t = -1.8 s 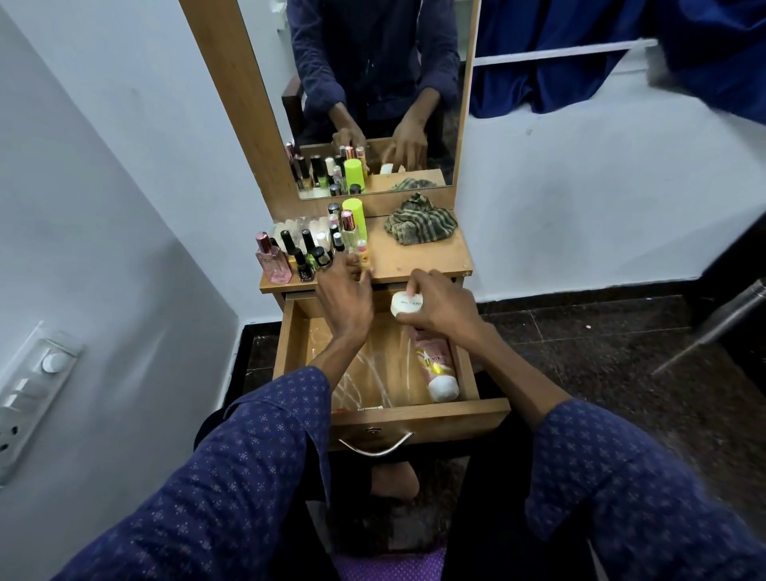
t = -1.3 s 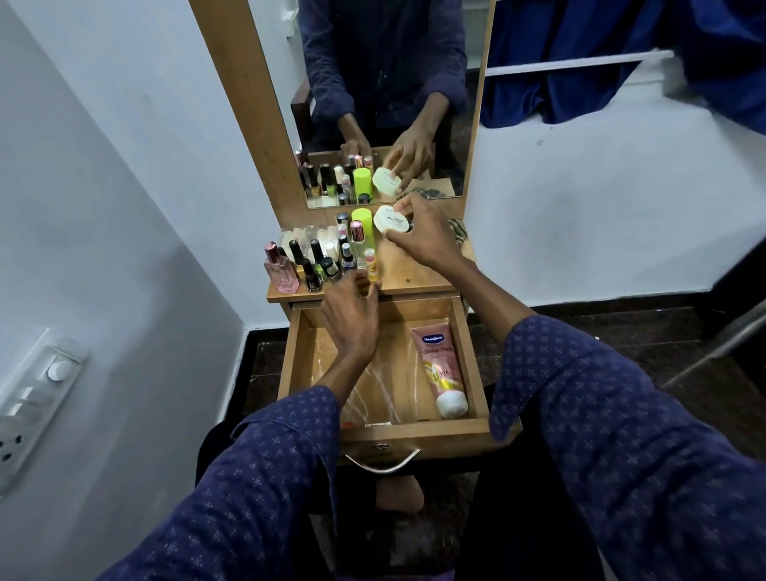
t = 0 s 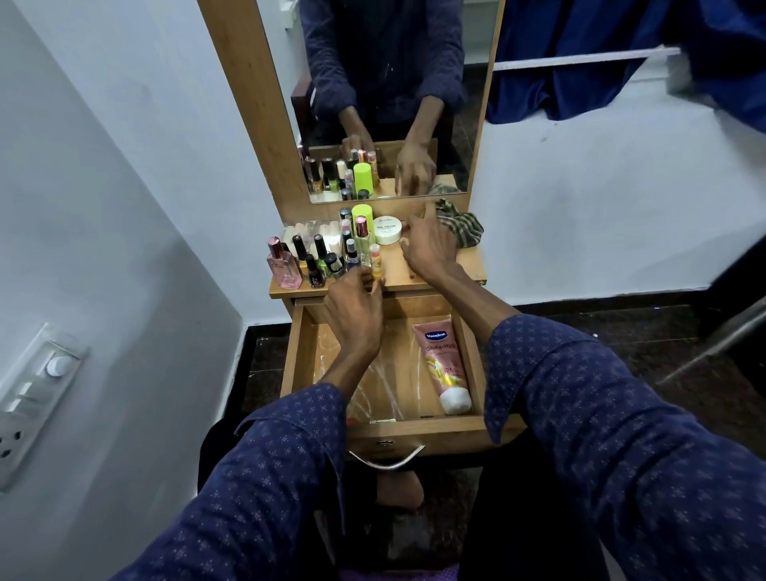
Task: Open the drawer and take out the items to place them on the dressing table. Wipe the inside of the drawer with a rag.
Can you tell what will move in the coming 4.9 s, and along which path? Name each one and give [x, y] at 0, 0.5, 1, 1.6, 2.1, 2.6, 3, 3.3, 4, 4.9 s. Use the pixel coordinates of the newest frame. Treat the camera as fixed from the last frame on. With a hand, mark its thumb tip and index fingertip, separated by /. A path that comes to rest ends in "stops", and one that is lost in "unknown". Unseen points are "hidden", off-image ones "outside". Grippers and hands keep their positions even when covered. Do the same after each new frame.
pink Vaseline lotion tube: [443, 364] [443, 364] [442, 369] [424, 323] [410, 250] [392, 215] stops
green striped rag: [460, 225] [451, 238] [451, 238] [451, 238] [451, 238] [451, 238] [427, 231] [429, 237] [395, 356] [352, 378]
left hand: [379, 279]/[366, 266] [375, 285]/[364, 273] [446, 351]/[436, 362] [435, 324]/[413, 331] [414, 274]/[392, 263] [361, 316]/[367, 308] [369, 330]/[376, 321] [353, 339]/[361, 329] [312, 371]/[306, 337] [303, 378]/[303, 334]
right hand: [409, 242]/[412, 226] [435, 288]/[434, 286] [452, 338]/[450, 339] [445, 325]/[450, 319] [401, 284]/[421, 256] [384, 253]/[405, 227] [438, 243]/[442, 216] [448, 252]/[443, 236] [410, 366]/[404, 331] [372, 379]/[357, 357]

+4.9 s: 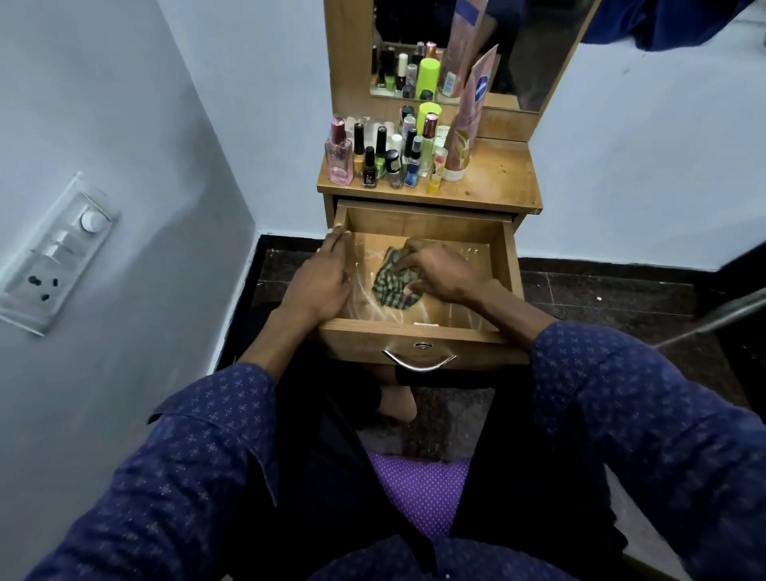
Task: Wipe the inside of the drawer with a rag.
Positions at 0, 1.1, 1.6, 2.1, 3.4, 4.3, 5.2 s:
green striped rag: [394, 281] [371, 254] [371, 254] [371, 254] [371, 254] [371, 254] [362, 292]
small red-capped lip balm tube: hidden hidden [368, 302] [462, 187] [460, 166] [461, 168] [457, 174]
right hand: [408, 289]/[395, 266] [384, 315]/[379, 321] [384, 305]/[379, 292] [466, 183]/[472, 177] [451, 170]/[467, 166] [448, 184]/[461, 177] [363, 296]/[356, 282]

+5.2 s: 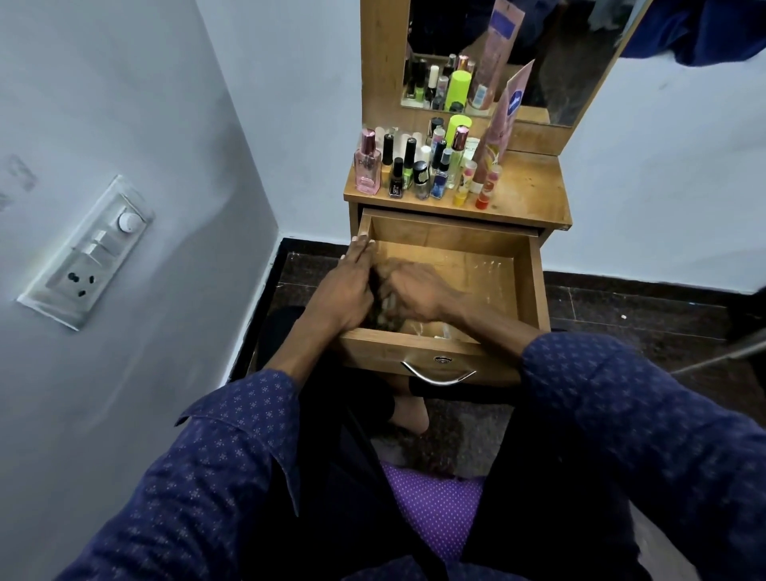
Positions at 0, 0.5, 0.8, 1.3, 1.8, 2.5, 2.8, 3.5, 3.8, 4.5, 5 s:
green striped rag: [385, 302] [381, 281] [388, 296] [438, 261] [399, 315] [483, 335] [398, 323] [388, 315] [457, 296] [468, 329] [478, 331]
left hand: [359, 284]/[369, 242] [362, 284]/[371, 241] [361, 287]/[371, 242] [354, 290]/[366, 241] [360, 290]/[369, 242] [362, 288]/[370, 242] [362, 288]/[369, 241] [367, 289]/[370, 244] [378, 276]/[372, 244] [379, 283]/[372, 242] [376, 284]/[372, 242]
right hand: [386, 305]/[380, 291] [389, 287]/[387, 268] [395, 298]/[389, 287] [449, 260]/[453, 259] [397, 333]/[390, 325] [492, 329]/[478, 340] [418, 325]/[406, 328] [388, 317]/[385, 319] [469, 298]/[459, 289] [493, 330]/[484, 336] [493, 328]/[490, 320]

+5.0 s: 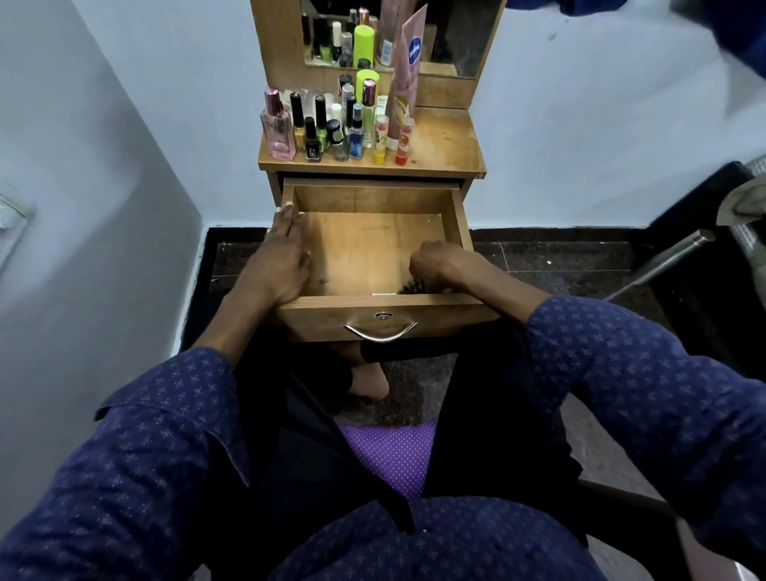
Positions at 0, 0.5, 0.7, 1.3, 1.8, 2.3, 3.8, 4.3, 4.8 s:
green striped rag: [416, 286] [430, 286] [417, 285] [421, 283] [292, 284] [294, 282] [312, 200] [304, 202] [317, 278]
left hand: [308, 252]/[297, 210] [300, 251]/[296, 211] [298, 253]/[294, 209] [299, 251]/[296, 211] [280, 198]/[306, 215] [272, 190]/[291, 206] [315, 217]/[293, 196] [311, 222]/[289, 199] [311, 229]/[289, 205]
right hand: [429, 281]/[426, 274] [436, 284]/[443, 292] [431, 282]/[444, 286] [432, 280]/[438, 282] [304, 287]/[295, 290] [312, 285]/[314, 295] [316, 202]/[310, 196] [307, 216]/[306, 226] [318, 282]/[315, 276]

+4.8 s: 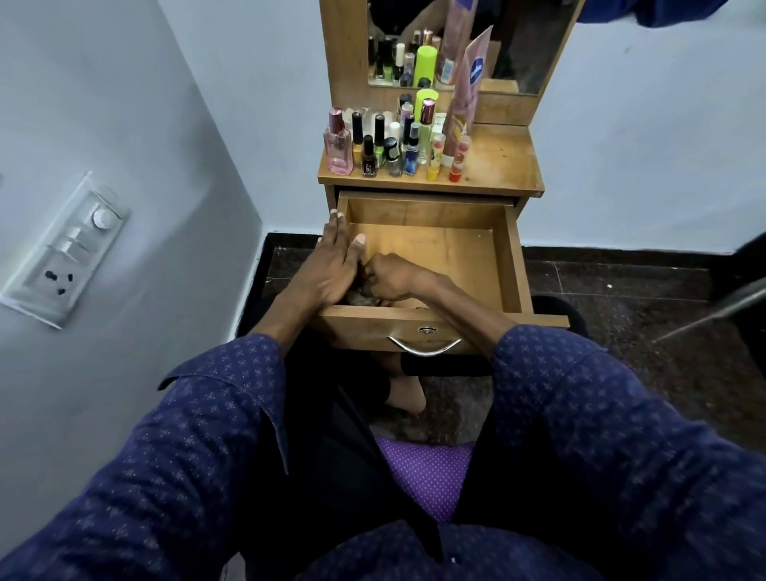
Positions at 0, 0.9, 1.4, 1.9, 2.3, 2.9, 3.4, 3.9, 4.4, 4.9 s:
green striped rag: [364, 287] [463, 293] [483, 237] [442, 216] [360, 212] [453, 208] [381, 199] [352, 197] [466, 236] [463, 213]
left hand: [362, 240]/[343, 217] [367, 243]/[344, 216] [370, 259]/[346, 219] [363, 253]/[342, 215] [363, 258]/[341, 216] [361, 257]/[339, 216] [362, 257]/[341, 213] [365, 262]/[339, 214] [364, 266]/[346, 218] [370, 270]/[348, 216]
right hand: [365, 291]/[362, 285] [478, 280]/[464, 295] [441, 236]/[447, 235] [454, 220]/[453, 224] [386, 213]/[382, 215] [439, 213]/[464, 209] [379, 221]/[379, 214] [357, 209]/[354, 217] [473, 222]/[474, 232] [479, 207]/[466, 210]

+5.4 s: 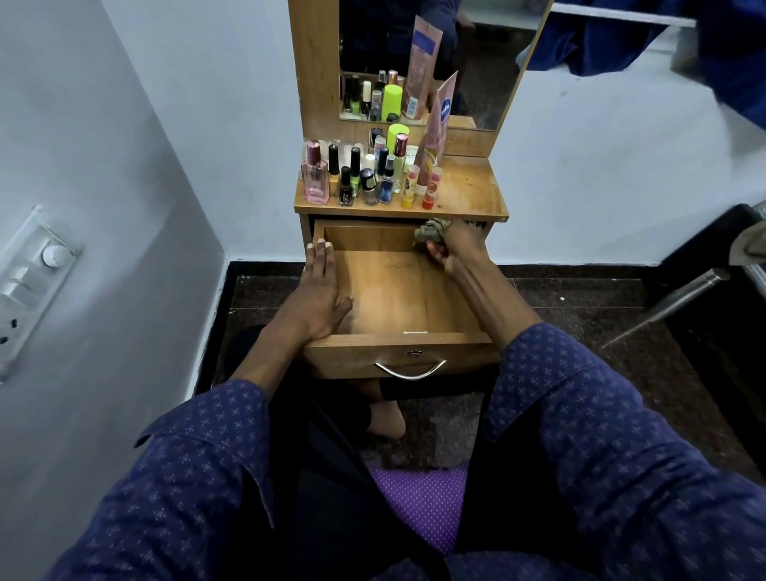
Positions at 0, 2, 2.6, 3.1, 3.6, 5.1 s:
green striped rag: [431, 232] [336, 253] [337, 255] [338, 256] [368, 300] [462, 279]
left hand: [350, 299]/[326, 246] [325, 279]/[314, 245] [318, 279]/[317, 247] [311, 289]/[323, 247] [327, 292]/[321, 243] [356, 291]/[335, 252]
right hand: [450, 226]/[442, 224] [335, 254]/[331, 265] unknown

